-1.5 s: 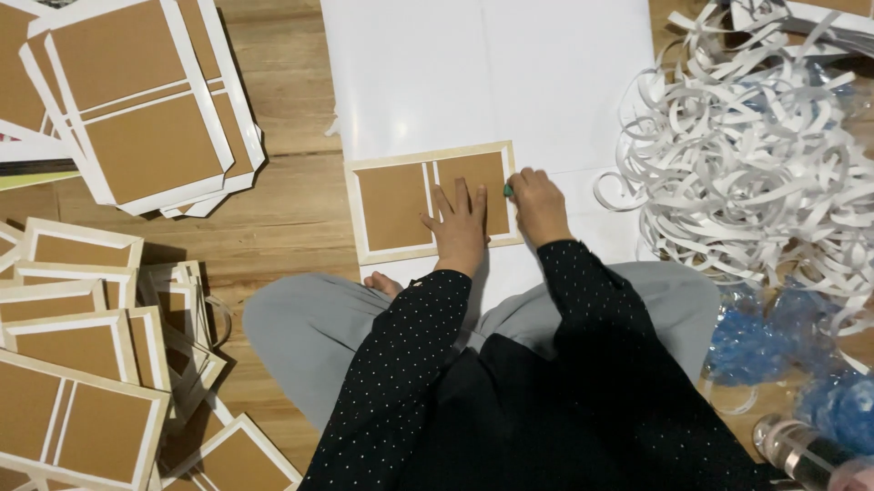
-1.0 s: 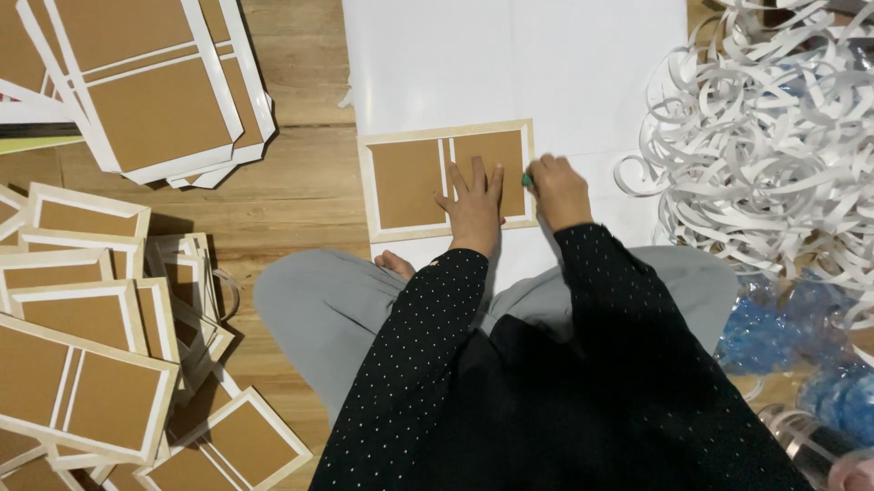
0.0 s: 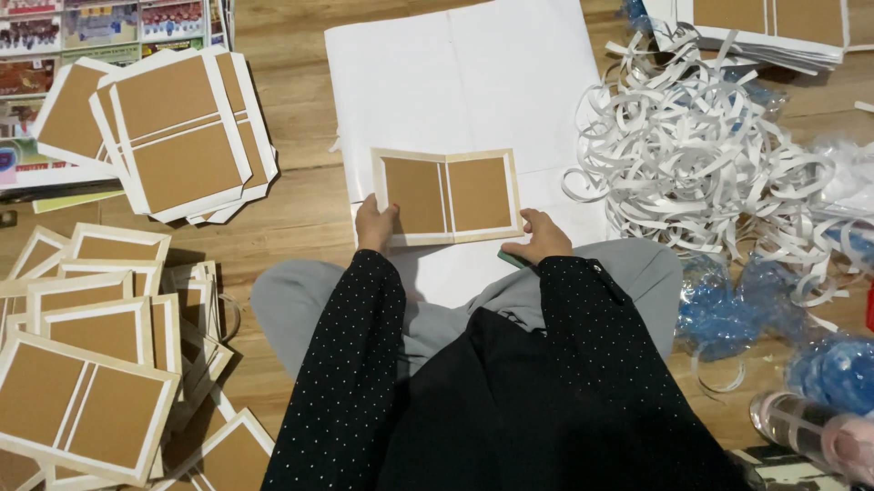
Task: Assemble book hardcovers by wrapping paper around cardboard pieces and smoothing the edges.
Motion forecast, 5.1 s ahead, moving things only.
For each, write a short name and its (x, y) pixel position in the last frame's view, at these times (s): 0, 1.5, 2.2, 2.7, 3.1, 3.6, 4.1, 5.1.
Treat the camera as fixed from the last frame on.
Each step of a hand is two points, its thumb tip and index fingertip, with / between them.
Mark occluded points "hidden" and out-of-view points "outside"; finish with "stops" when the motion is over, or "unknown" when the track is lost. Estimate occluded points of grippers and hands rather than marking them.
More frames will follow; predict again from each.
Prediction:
cardboard book cover with cream edges: (447, 196) (75, 396) stops
cardboard book cover with paper flaps: (175, 131) (185, 147) (168, 163) (416, 164) (483, 220) (474, 235) stops
green lighter: (513, 258) (523, 213) (527, 212) (539, 204) (531, 217) (520, 237) (541, 229) (579, 214)
left hand: (399, 205)/(381, 194) (255, 182)/(208, 171) (223, 192)/(222, 194) (428, 219)/(429, 216) (446, 248)/(444, 241) (409, 215)/(393, 210) (412, 210)/(397, 195) (422, 206)/(413, 186)
right hand: (501, 247)/(523, 213) (510, 220)/(522, 199) (516, 215)/(528, 195) (541, 206)/(550, 196) (520, 222)/(544, 200) (503, 254)/(528, 219) (555, 214)/(563, 200) (436, 173)/(434, 173)

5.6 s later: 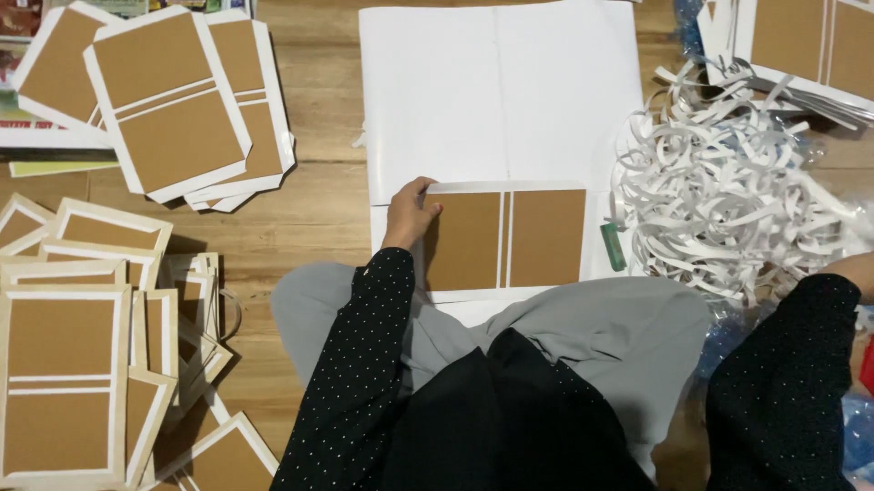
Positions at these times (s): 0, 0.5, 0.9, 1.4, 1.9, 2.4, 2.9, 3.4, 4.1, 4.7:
cardboard book cover with paper flaps: (505, 239) (501, 243) (500, 229) (501, 225) (499, 231) (496, 233) (497, 230) (503, 222) (505, 234) (489, 149)
left hand: (440, 205)/(438, 191) (433, 215)/(433, 193) (467, 205)/(475, 175) (471, 208)/(497, 179) (474, 206)/(487, 183) (454, 211)/(433, 186) (483, 209)/(489, 178) (466, 212)/(475, 181) (432, 220)/(432, 184) (471, 192)/(459, 153)
right hand: (856, 258)/(849, 248) (520, 218)/(518, 178) (517, 209)/(514, 181) (518, 199)/(515, 190) (522, 201)/(515, 184) (560, 203)/(561, 190) (522, 209)/(521, 185) (541, 201)/(540, 189) (552, 186)/(572, 187) (586, 201)/(589, 199)

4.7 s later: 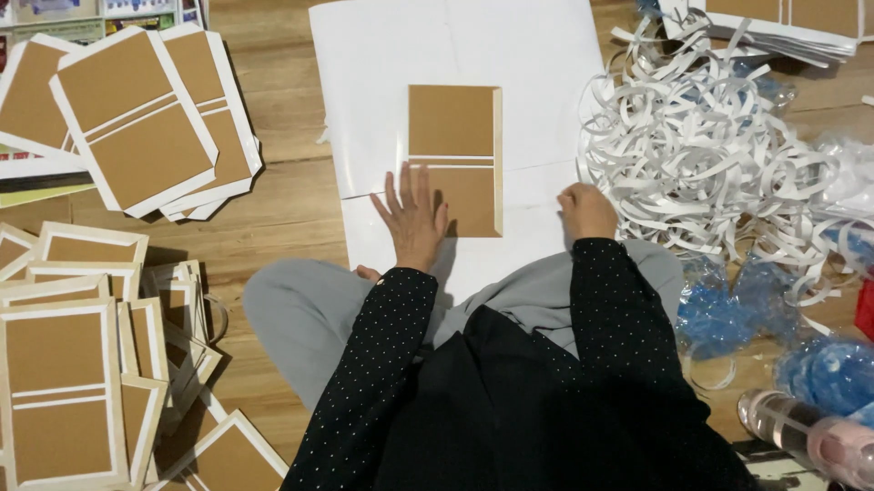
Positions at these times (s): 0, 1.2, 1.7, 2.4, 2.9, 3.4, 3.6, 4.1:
cardboard book cover with paper flaps: (453, 161) (461, 168) (459, 164) (449, 189) (475, 150) (451, 176) (468, 185) (497, 229)
green lighter: hidden (512, 108) (500, 234) (499, 275) (499, 275) (492, 300) (545, 250) (601, 252)
left hand: (442, 204)/(424, 168) (475, 234)/(469, 195) (472, 229)/(465, 189) (476, 249)/(460, 217) (420, 212)/(366, 218) (378, 183)/(373, 180) (394, 191)/(390, 186) (434, 212)/(428, 194)
right hand: (561, 200)/(565, 197) (517, 111)/(522, 102) (504, 236)/(507, 232) (494, 223)/(506, 221) (499, 209)/(502, 207) (502, 301)/(502, 289) (560, 255)/(556, 248) (436, 203)/(432, 199)

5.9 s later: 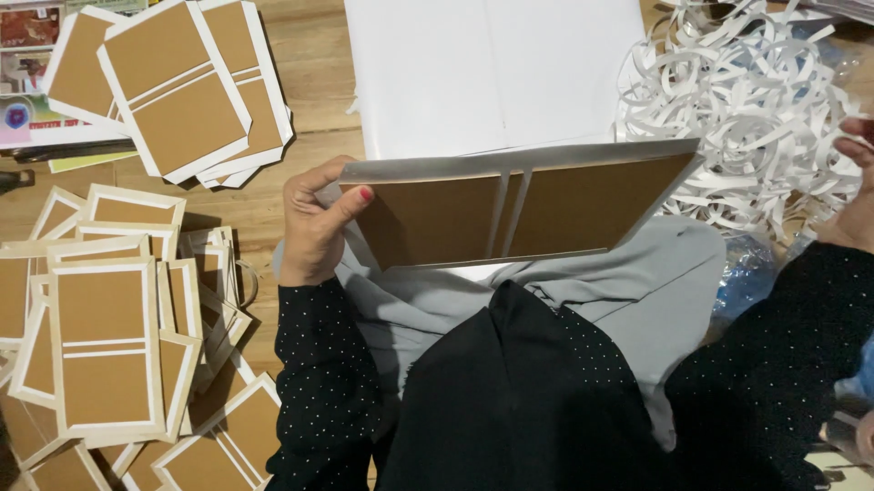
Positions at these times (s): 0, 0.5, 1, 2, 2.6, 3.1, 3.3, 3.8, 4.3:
cardboard book cover with paper flaps: (509, 211) (498, 201) (487, 228) (487, 204) (480, 204) (481, 198) (483, 199) (489, 205) (482, 135)
left hand: (376, 187)/(367, 174) (424, 156)/(417, 142) (461, 213)/(462, 167) (454, 189)/(476, 161) (451, 184)/(453, 158) (448, 185)/(409, 160) (451, 183)/(410, 158) (477, 253)/(447, 185) (475, 191)/(454, 141)

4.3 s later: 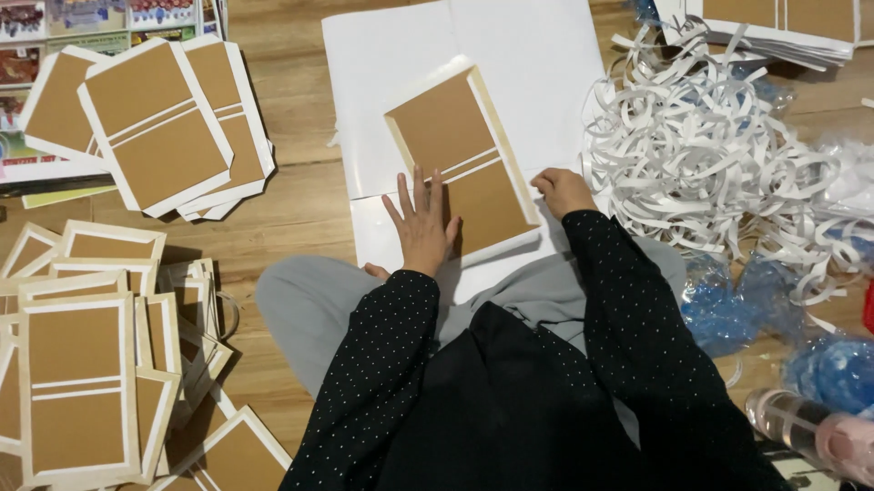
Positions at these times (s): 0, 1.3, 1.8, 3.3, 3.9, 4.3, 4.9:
cardboard book cover with paper flaps: (462, 166) (454, 186) (458, 180) (470, 237) (459, 241) stops
green lighter: hidden (477, 125) (488, 164) (555, 255) stops
left hand: (456, 218)/(435, 173) (439, 226)/(455, 191) (442, 238)/(455, 188) (411, 176)/(399, 161) (413, 176)/(413, 166) (418, 176)/(413, 162) (415, 175)/(412, 157)
right hand: (540, 185)/(539, 185) (496, 131)/(491, 127) (503, 173)/(499, 165) (517, 232)/(513, 225) (416, 162)/(415, 162) (424, 149)/(422, 157) (431, 142)/(429, 144)

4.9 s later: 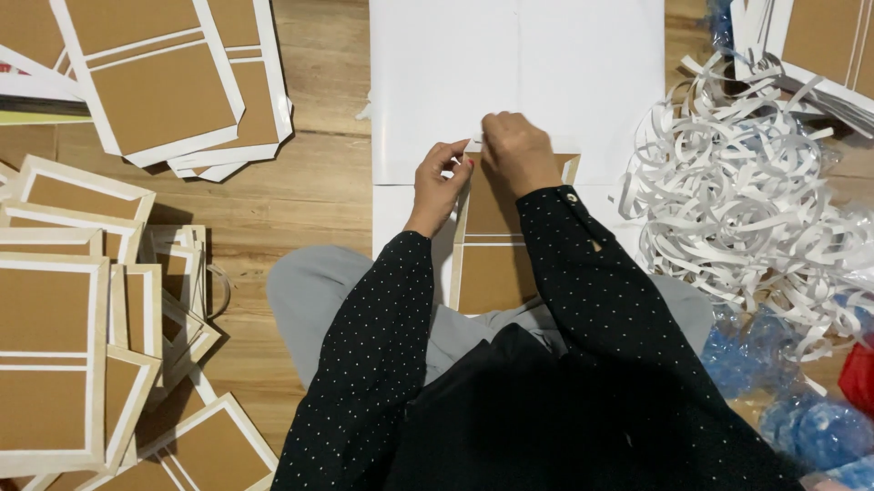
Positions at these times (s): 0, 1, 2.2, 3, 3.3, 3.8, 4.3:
cardboard book cover with paper flaps: (508, 239) (507, 240) (504, 233) (508, 219) (509, 217) (508, 222) (504, 241)
white tape backing strip: (481, 140) (635, 131) hidden hidden hidden hidden hidden
left hand: (469, 162)/(469, 141) (473, 166)/(474, 145) (477, 166)/(495, 147) (485, 169)/(493, 140) (472, 173)/(480, 140) (474, 176)/(477, 148) (517, 168)/(506, 161)
right hand: (498, 130)/(497, 132) (709, 120)/(707, 116) (526, 180)/(525, 150) (537, 179)/(536, 148) (548, 180)/(551, 149) (532, 175)/(532, 151) (562, 255)/(555, 235)

